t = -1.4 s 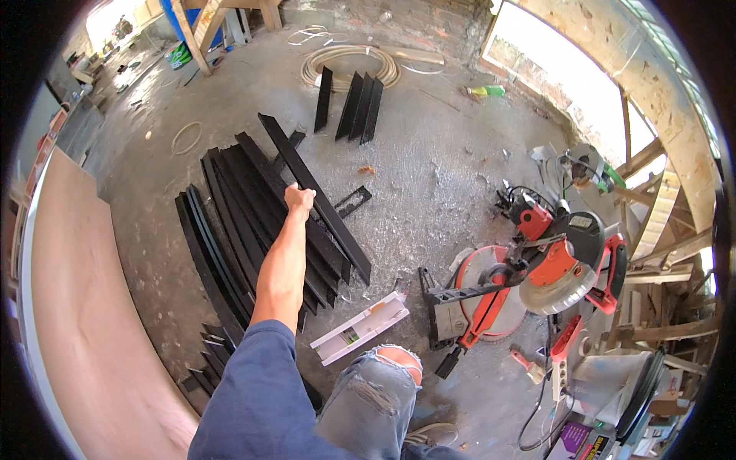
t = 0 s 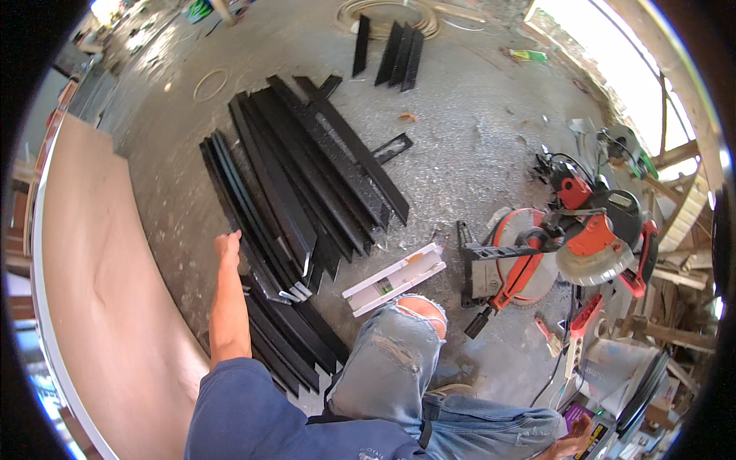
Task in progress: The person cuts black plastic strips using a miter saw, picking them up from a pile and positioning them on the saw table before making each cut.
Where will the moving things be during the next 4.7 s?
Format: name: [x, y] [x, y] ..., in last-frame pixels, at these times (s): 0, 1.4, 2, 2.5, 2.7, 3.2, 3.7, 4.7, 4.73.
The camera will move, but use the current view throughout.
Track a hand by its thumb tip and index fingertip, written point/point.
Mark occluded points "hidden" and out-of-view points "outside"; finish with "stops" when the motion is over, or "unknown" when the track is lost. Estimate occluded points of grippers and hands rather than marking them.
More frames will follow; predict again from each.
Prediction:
long black plastic strip: [228, 224] [501, 163] [463, 274] [449, 267] [444, 264] [452, 265] stops
left hand: [241, 227]/[238, 233] [371, 216]/[373, 183] [384, 262]/[396, 240] [394, 277]/[406, 256] [389, 275]/[400, 257] [383, 270]/[393, 254] [447, 254]/[441, 248] [451, 266]/[448, 264] [452, 266]/[448, 264]
right hand: [592, 430]/[588, 422] [562, 300]/[572, 282] [506, 292]/[498, 288] [492, 263]/[493, 268] [492, 260]/[492, 264] [503, 262]/[497, 266] [500, 263]/[495, 268] unknown

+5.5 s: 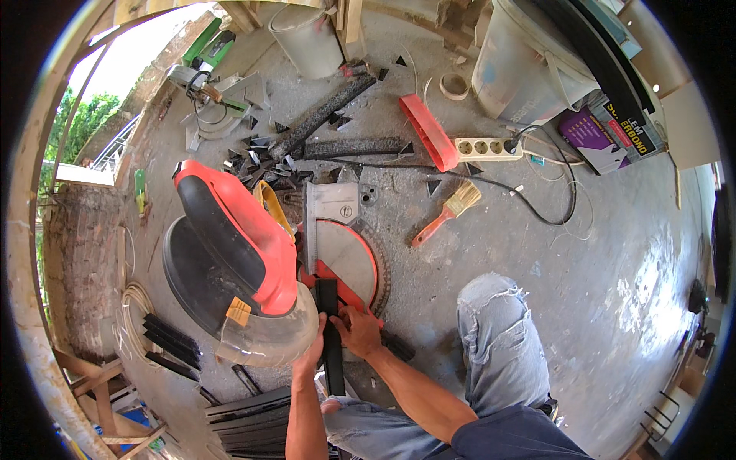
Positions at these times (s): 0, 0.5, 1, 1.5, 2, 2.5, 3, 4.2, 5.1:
long black plastic strip: [333, 366] [335, 366] [335, 366] [340, 352] [339, 374] [338, 396] [335, 397] [325, 403] [330, 403]
red and black miter saw: [238, 267] [238, 267] [238, 267] [238, 267] [238, 267] [238, 267] [275, 299] [310, 294] [314, 295]
left hand: [331, 320]/[308, 310] [328, 310]/[309, 311] [323, 314]/[315, 314] [332, 315]/[316, 309] [337, 306]/[315, 306] [341, 307]/[318, 309] [341, 307]/[318, 311] [339, 324]/[319, 319] [342, 324]/[321, 318]
right hand: [332, 319]/[343, 314] [334, 321]/[342, 315] [334, 322]/[342, 315] [337, 320]/[346, 316] [347, 316]/[354, 305] [198, 110]/[234, 110] [311, 268]/[328, 222] [387, 327]/[386, 299] [397, 324]/[389, 303]

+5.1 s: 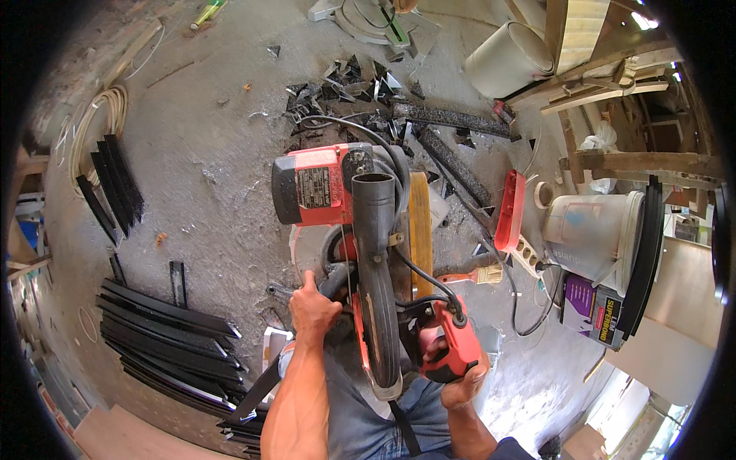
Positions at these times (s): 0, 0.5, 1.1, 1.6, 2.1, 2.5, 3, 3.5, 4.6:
left hand: [331, 301]/[313, 281] [337, 298]/[312, 285] [338, 295]/[315, 285] [335, 298]/[314, 282] [335, 295]/[313, 282] [334, 293]/[314, 280] [344, 291]/[317, 277] stops
right hand: [487, 374]/[442, 337] [488, 381]/[442, 340] [497, 376]/[444, 340] [488, 381]/[442, 340] [484, 376]/[442, 337] [498, 358]/[452, 330] [521, 331]/[465, 323] [511, 327]/[458, 319] [503, 334]/[452, 326]

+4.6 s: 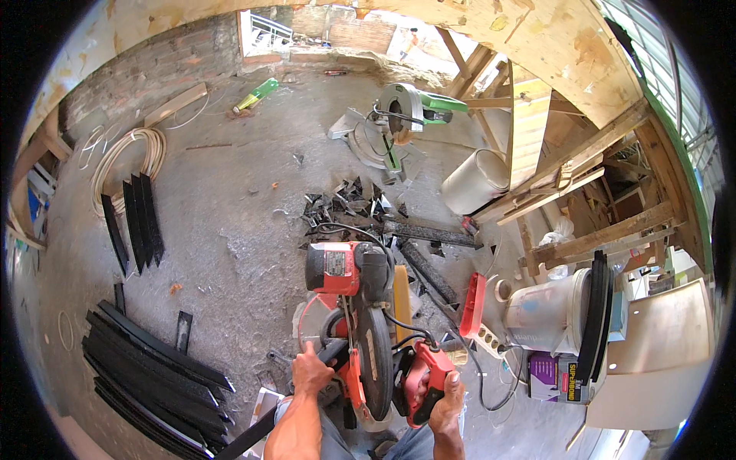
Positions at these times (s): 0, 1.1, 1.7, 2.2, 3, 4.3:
long black plastic strip: [271, 420] [273, 417] [268, 419] [265, 418] [319, 355] [320, 353]
right hand: [461, 374]/[424, 379] [462, 382]/[429, 382] [458, 387]/[423, 383] [454, 388]/[418, 384] [446, 388]/[412, 382] [445, 387]/[412, 378]

